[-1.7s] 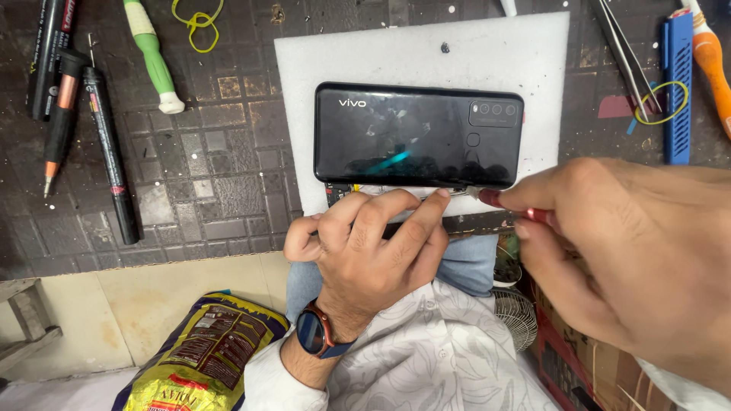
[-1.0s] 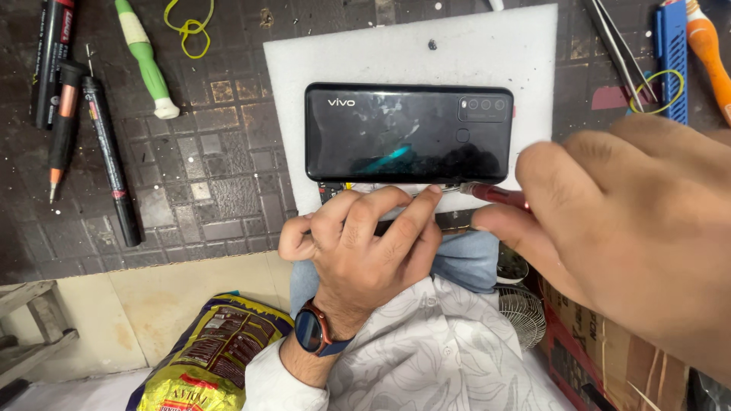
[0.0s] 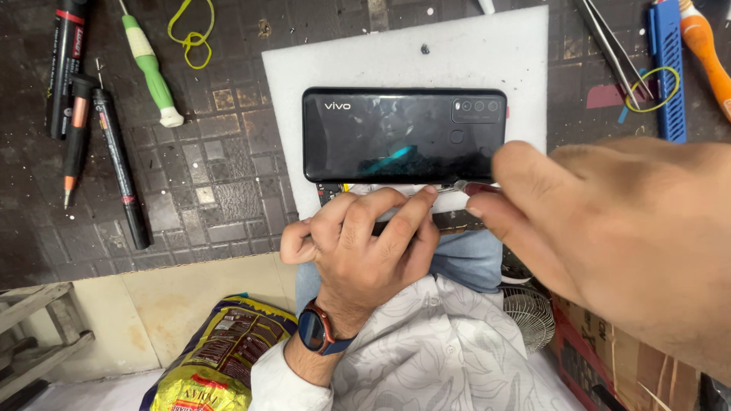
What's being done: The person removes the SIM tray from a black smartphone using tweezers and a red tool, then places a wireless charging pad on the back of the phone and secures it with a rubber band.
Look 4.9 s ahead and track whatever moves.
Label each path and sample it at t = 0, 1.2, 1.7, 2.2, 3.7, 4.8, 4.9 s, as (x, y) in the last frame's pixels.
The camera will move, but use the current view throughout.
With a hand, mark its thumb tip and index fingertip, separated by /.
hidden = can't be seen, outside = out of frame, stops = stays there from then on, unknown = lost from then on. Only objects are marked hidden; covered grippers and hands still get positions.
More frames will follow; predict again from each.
black Vivo smartphone: (403, 137) (403, 137) (399, 137) (403, 146) (427, 163) (560, 115) (559, 131)
pink-red precision screwdriver: (484, 191) (578, 26) (576, 51) stops
left hand: (418, 207)/(429, 191) (383, 206)/(350, 143) (374, 185)/(352, 62) (384, 203)/(359, 91) (409, 218)/(378, 136) (548, 269)/(506, 186) (570, 298)/(523, 202)
right hand: (493, 213)/(538, 191) (583, 100)/(602, 77) (557, 128)/(568, 108) (509, 163)/(533, 151) (488, 212)/(554, 160) (546, 246)/(576, 182) (563, 259)/(586, 186)

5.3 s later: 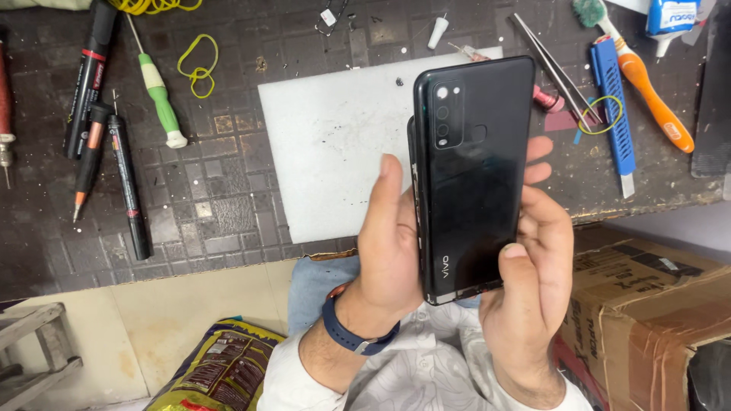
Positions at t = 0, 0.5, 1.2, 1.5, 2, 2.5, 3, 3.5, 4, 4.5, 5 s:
black Vivo smartphone: (472, 177) (469, 162) (461, 180) (464, 179) (465, 177) (450, 179) (447, 177) (448, 191) (481, 232) (488, 237) (567, 190)
left hand: (383, 150)/(512, 144) (407, 161)/(493, 117) (391, 163)/(473, 124) (414, 174)/(483, 133) (459, 190)/(484, 132) (440, 188)/(476, 137) (446, 182)/(469, 126) (453, 194)/(488, 136) (480, 238)/(509, 221) (488, 240)/(522, 223) (558, 236)/(537, 104)
right hand: (510, 247)/(519, 190) (443, 260)/(528, 171) (456, 268)/(512, 192) (455, 269)/(509, 190) (452, 276)/(508, 195) (438, 292)/(508, 201) (451, 282)/(504, 200) (521, 253)/(495, 233) (586, 199)/(543, 176) (570, 153)/(543, 190) (556, 305)/(653, 153)

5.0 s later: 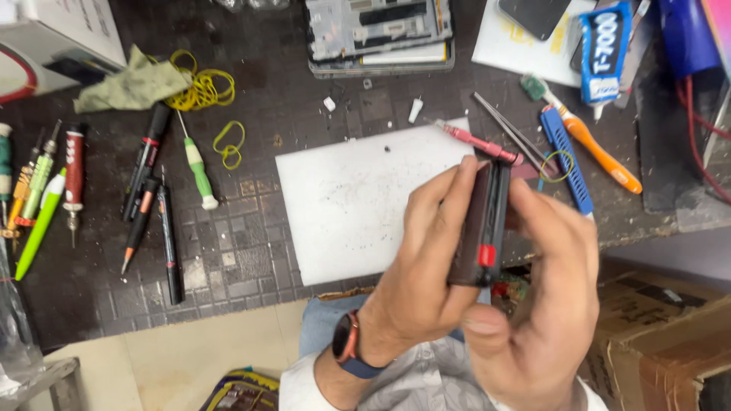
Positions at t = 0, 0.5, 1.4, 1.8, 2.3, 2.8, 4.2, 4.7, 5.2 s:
black Vivo smartphone: (483, 224) (483, 236) (478, 243) (452, 261) (444, 238) (433, 209) (425, 208) (431, 220) (427, 235)
left hand: (493, 261)/(460, 168) (492, 239)/(444, 188) (403, 204)/(467, 225) (397, 211)/(487, 245) (389, 214)/(468, 203) (370, 189)/(457, 189) (388, 201)/(379, 183) (392, 225)/(378, 200) (438, 275)/(395, 240)
right hand: (470, 297)/(528, 194) (483, 240)/(517, 198) (510, 208)/(520, 154) (475, 217)/(471, 177) (498, 189)/(510, 174) (485, 164)/(503, 153) (478, 214)/(532, 183) (482, 227)/(536, 194) (483, 253)/(535, 198)

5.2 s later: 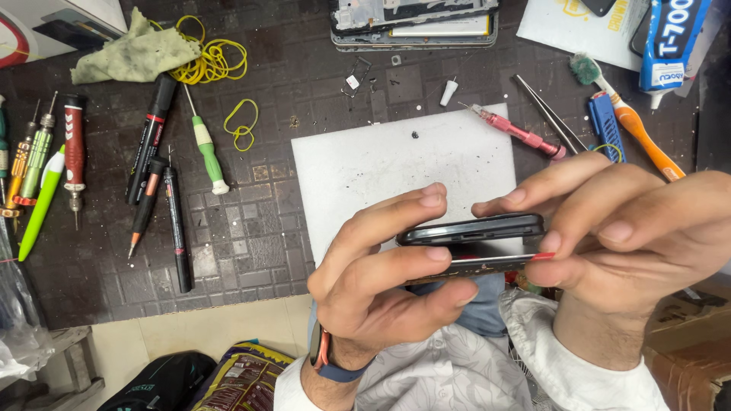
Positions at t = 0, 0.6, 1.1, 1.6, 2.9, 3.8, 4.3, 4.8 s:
black Vivo smartphone: (471, 240) (482, 253) (470, 254) (466, 245) (451, 250) (440, 244) (399, 231) (395, 232)
left hand: (481, 288)/(434, 244) (467, 296)/(439, 259) (462, 299)/(436, 260) (455, 289)/(426, 253) (428, 293)/(406, 256) (413, 286)/(395, 251) (370, 271)/(357, 237) (364, 268)/(349, 235)
right hand: (534, 265)/(615, 209) (571, 249)/(576, 218) (522, 271)/(513, 218) (511, 253)/(508, 202) (486, 243)/(509, 205) (481, 232)/(498, 227) (460, 235)/(469, 222) (458, 239)/(463, 212)

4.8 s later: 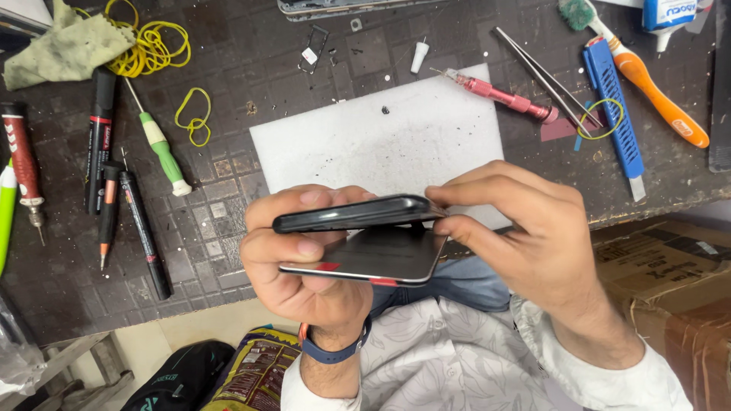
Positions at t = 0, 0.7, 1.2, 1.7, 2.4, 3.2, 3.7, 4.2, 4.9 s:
black Vivo smartphone: (363, 228) (357, 224) (420, 227) (456, 246) (459, 243) (463, 252) (460, 253) (473, 256) (488, 235)
left hand: (321, 280)/(311, 238) (317, 277)/(309, 238) (394, 294)/(369, 252) (375, 330)/(369, 269) (383, 230)/(371, 215) (369, 235)/(378, 212) (398, 262)/(374, 205) (406, 250)/(394, 221) (385, 233)/(387, 205)
right hand: (438, 225)/(441, 194) (448, 214)/(445, 194) (451, 267)/(500, 200) (419, 268)/(445, 242) (421, 257)/(445, 249) (425, 264)/(446, 250) (421, 262)/(452, 249) (439, 268)/(456, 252) (440, 245)/(496, 225)

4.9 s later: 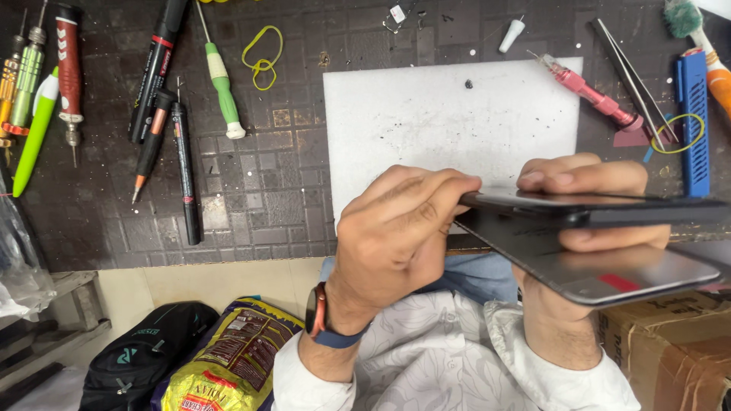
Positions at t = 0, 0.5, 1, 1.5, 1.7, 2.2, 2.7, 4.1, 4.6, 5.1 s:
black Vivo smartphone: (583, 224) (617, 238) (633, 214) (596, 214) (582, 197) (522, 197) (508, 195) (518, 192) stops
left hand: (456, 205)/(475, 174) (530, 285)/(521, 229) (507, 279)/(499, 244) (555, 266)/(553, 227) (531, 245)/(540, 212) (471, 230)/(489, 207) (471, 222)/(480, 207) (481, 226)/(489, 206) stops
right hand: (524, 227)/(584, 217) (680, 231)/(654, 201) (669, 225)/(628, 196) (604, 232)/(591, 231) (608, 240)/(588, 203) (601, 208)/(650, 194) (540, 203)/(561, 171) (580, 204)/(600, 175) (575, 198)/(590, 175) (591, 209)/(614, 179)

